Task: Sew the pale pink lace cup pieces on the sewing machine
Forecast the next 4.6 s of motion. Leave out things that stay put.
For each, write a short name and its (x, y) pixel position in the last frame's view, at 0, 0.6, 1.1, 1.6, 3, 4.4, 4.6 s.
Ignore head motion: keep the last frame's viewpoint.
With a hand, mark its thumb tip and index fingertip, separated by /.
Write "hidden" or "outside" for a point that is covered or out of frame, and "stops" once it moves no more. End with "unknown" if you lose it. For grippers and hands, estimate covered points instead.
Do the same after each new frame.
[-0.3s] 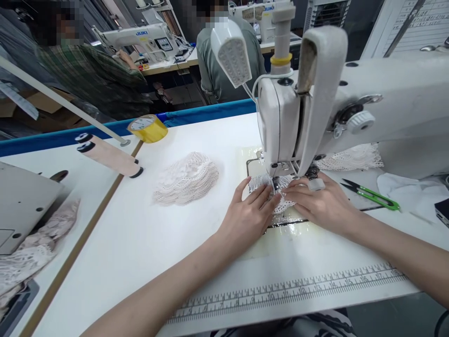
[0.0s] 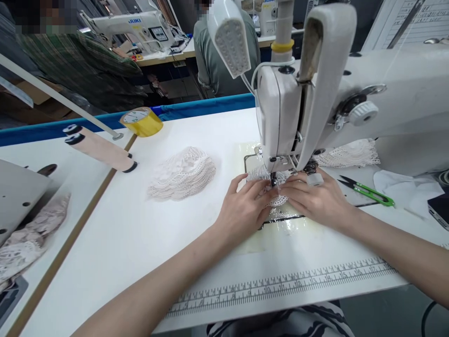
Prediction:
pale pink lace cup piece: (274, 188) (272, 187) (273, 189) (270, 182) (268, 176) (285, 203) (285, 203)
left hand: (270, 199)/(280, 191) (272, 201)/(280, 197) (271, 211)/(279, 200) (272, 205)/(277, 193) (273, 202)/(275, 188) (282, 214)/(280, 193) (284, 216)/(280, 193)
right hand: (291, 190)/(280, 189) (287, 196)/(280, 196) (289, 197)/(282, 199) (285, 196)/(280, 192) (283, 194)/(278, 180) (305, 191)/(281, 180) (303, 191)/(281, 178)

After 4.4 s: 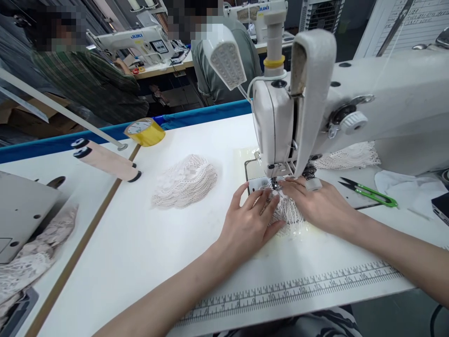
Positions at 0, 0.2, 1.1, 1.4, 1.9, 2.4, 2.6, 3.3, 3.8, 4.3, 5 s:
pale pink lace cup piece: (286, 208) (286, 207) (279, 205) (279, 199) (281, 200) (280, 200) (280, 199) (276, 192) (274, 188) (269, 180) (257, 175)
left hand: (284, 219)/(281, 197) (286, 221)/(280, 198) (284, 235)/(279, 218) (275, 219)/(278, 212) (273, 220)/(280, 206) (272, 213)/(280, 200) (271, 214)/(281, 203) (274, 214)/(281, 202) (277, 218)/(280, 203) (276, 208)/(275, 193) (269, 203)/(266, 189)
right hand: (306, 194)/(282, 184) (304, 194)/(282, 183) (295, 210)/(286, 209) (292, 210)/(283, 205) (292, 211)/(284, 212) (293, 204)/(284, 206) (293, 205)/(283, 206) (291, 205)/(282, 205) (292, 205)/(281, 203) (294, 197)/(280, 193) (301, 190)/(288, 187)

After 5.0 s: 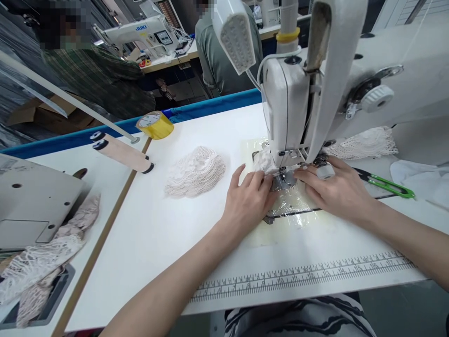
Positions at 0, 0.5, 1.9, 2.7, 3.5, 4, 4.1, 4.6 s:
pale pink lace cup piece: (265, 165) (249, 222) (281, 209) (283, 216) (282, 222) stops
left hand: (277, 192)/(274, 178) (264, 206)/(253, 201) (288, 213)/(283, 210) (272, 216)/(276, 225) (275, 219)/(297, 200) (284, 222)/(290, 205) (287, 224)/(288, 206) (292, 228)/(288, 209)
right hand: (310, 179)/(296, 176) (308, 185)/(296, 181) (299, 198)/(285, 192) (300, 199)/(291, 200) (306, 209)/(296, 216) (305, 209)/(299, 214) (305, 209)/(299, 215) (301, 211)/(296, 216)

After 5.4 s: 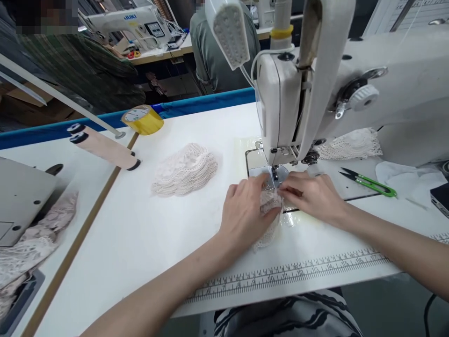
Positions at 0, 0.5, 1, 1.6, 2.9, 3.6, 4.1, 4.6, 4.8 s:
pale pink lace cup piece: (270, 211) (276, 199) (278, 197) (277, 189) (270, 184) (274, 180) (271, 182) (273, 184) (272, 180)
left hand: (274, 202)/(271, 179) (280, 209)/(283, 197) (278, 204)/(283, 192) (277, 198)/(282, 186) (277, 218)/(274, 206) (258, 176)/(271, 181) (268, 189)/(276, 181) (273, 188)/(276, 191) (277, 199)/(278, 194)
right hand: (285, 189)/(284, 193) (290, 184)/(282, 183) (294, 195)/(278, 188) (293, 189)/(282, 181) (294, 188)/(282, 188) (288, 182)/(282, 184) (287, 181)/(282, 182) (286, 184)/(282, 185) (286, 190)/(283, 193)

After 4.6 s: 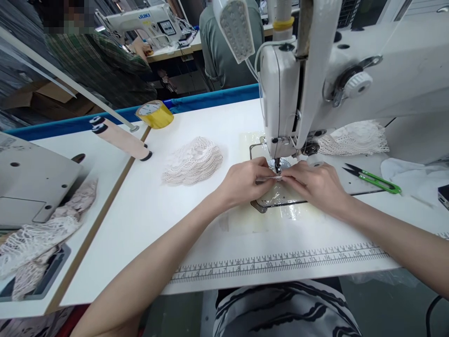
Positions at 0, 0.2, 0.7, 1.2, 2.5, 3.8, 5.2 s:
pale pink lace cup piece: (274, 176) (273, 172) (272, 173) (272, 171) (268, 166) (264, 162) (286, 181)
left hand: (274, 180)/(278, 183) (277, 190)/(278, 186) (273, 193)/(280, 185) (273, 186)/(279, 177) (276, 188)/(279, 177) (260, 177)/(264, 173) (273, 196)/(285, 184)
right hand: (286, 176)/(283, 177) (287, 182)/(284, 185) (293, 182)/(286, 187) (294, 177)/(283, 177) (295, 177)/(282, 172) (289, 192)/(272, 188) (300, 176)/(282, 164)

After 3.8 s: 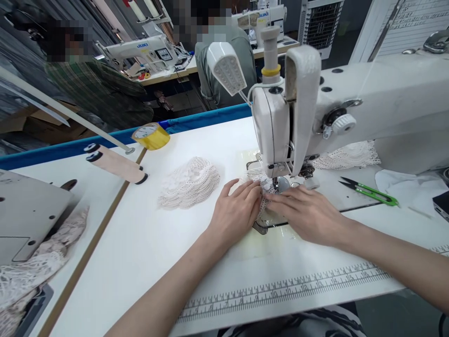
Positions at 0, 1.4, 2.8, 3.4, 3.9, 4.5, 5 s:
pale pink lace cup piece: (262, 182) (285, 199) (283, 193) stops
left hand: (259, 198)/(263, 192) (273, 216)/(285, 203) (278, 218)/(284, 209) (277, 212)/(282, 204) (277, 211)/(281, 201) (273, 205)/(279, 199) (274, 208)/(279, 203)
right hand: (290, 210)/(273, 208) (299, 193)/(281, 181) (295, 204)/(286, 207) (298, 199)/(283, 198) (298, 202)/(284, 204) (289, 205)/(284, 205) (290, 208)/(284, 207)

